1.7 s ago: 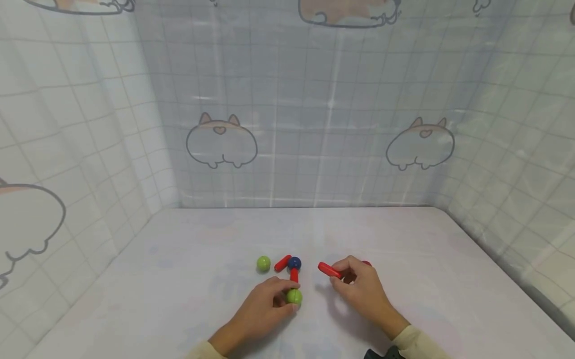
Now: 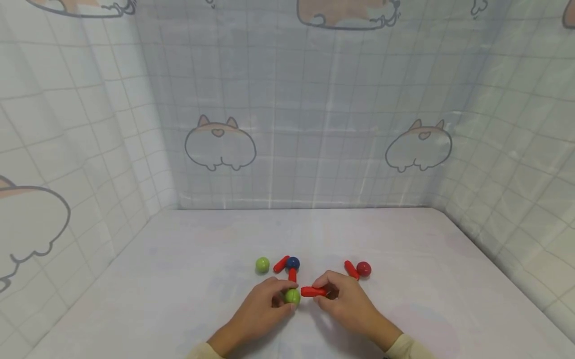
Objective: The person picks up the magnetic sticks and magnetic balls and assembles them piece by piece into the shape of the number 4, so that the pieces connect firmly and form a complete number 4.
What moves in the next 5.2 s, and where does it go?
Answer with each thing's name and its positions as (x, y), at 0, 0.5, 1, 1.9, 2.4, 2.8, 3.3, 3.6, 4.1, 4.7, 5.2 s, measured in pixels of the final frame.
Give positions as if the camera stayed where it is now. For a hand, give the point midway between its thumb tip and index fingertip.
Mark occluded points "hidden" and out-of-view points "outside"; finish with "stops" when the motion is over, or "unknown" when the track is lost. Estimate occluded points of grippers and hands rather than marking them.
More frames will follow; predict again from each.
right hand: (305, 297) (304, 298) (304, 302) (303, 304) (303, 303) (304, 301) (323, 286) (340, 278) (355, 279) (347, 287) (344, 293)

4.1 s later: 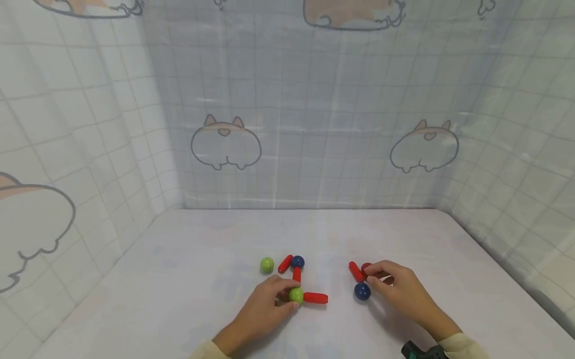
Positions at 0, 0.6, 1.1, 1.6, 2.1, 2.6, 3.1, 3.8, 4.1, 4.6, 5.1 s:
blue magnetic ball: (362, 291) (361, 292) (361, 290) (360, 290) (353, 287) (350, 290) (348, 291) (340, 297) stops
right hand: (360, 279) (352, 288) (349, 293) (347, 294) (344, 290) (338, 293) (335, 293) (328, 301) (326, 303) (324, 303) (325, 299)

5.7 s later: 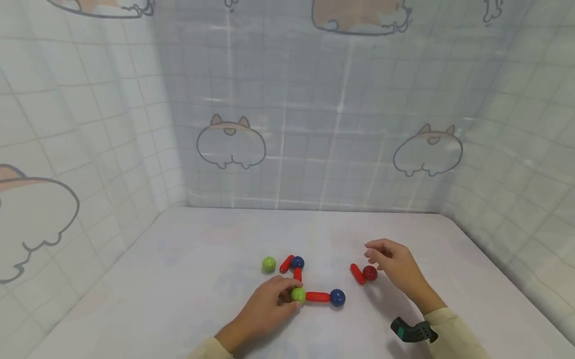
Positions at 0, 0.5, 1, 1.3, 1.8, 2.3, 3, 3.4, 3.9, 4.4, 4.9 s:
red magnetic stick: (358, 274) (358, 274) (355, 271) (357, 267) (356, 262) (363, 256) (360, 259) (358, 258) (362, 262) (367, 266) (369, 255)
right hand: (360, 252) (351, 264) (345, 271) (344, 273) (348, 266) (354, 255) (350, 261) (350, 260) (346, 268) (348, 270) (355, 259)

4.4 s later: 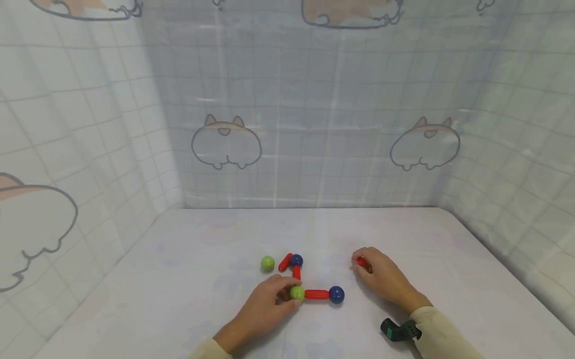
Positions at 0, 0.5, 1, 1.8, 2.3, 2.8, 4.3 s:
red magnetic stick: (362, 262) (363, 252) (357, 248) (339, 262) (343, 259) (338, 269) (336, 273)
left hand: (294, 296) (295, 296) (294, 295) (295, 295) (294, 295) (295, 296) (311, 286)
right hand: (345, 266) (352, 256) (348, 253) (331, 263) (333, 258) (329, 264) (327, 266)

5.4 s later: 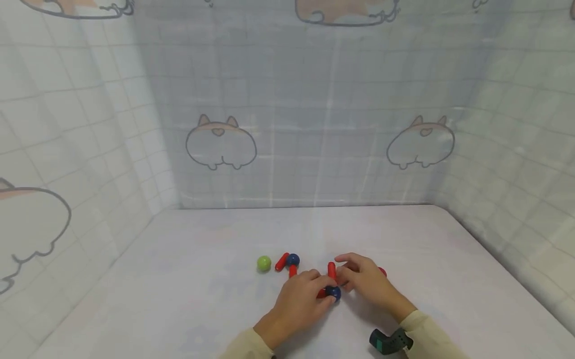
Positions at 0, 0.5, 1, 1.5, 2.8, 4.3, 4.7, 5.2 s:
dark red magnetic ball: (383, 271) (383, 271) (383, 271) (383, 271) (369, 265) (349, 260) (337, 256) (331, 259)
right hand: (328, 267) (344, 256) (373, 240) (386, 261) (359, 263) (340, 258) (329, 255) (324, 257)

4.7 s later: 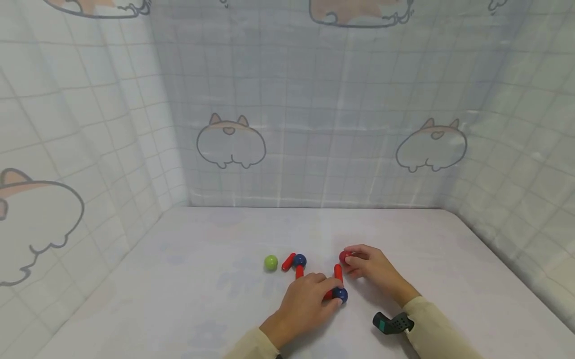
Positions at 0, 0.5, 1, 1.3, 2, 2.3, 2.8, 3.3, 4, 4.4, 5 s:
red magnetic stick: (328, 295) (328, 295) (328, 295) (328, 295) (328, 295) (328, 295) (328, 295) (328, 295) (319, 286) (320, 282) (321, 280)
blue magnetic ball: (341, 295) (341, 295) (341, 295) (341, 295) (341, 295) (341, 295) (341, 295) (341, 295) (338, 290) (339, 285) (340, 283)
dark red magnetic ball: (346, 257) (340, 259) (339, 260) (338, 259) (336, 259) (334, 259) (334, 261) (334, 261) (338, 259) (337, 254) (336, 253)
green magnetic ball: hidden hidden hidden hidden hidden hidden hidden (302, 293) (300, 283) stops
left hand: (336, 298) (335, 297) (335, 296) (335, 296) (334, 295) (333, 295) (325, 292) (298, 284) (299, 283) (298, 281) (286, 252)
right hand: (337, 257) (331, 258) (331, 259) (332, 258) (331, 257) (329, 258) (332, 262) (333, 272) (329, 288) (330, 285) (330, 283)

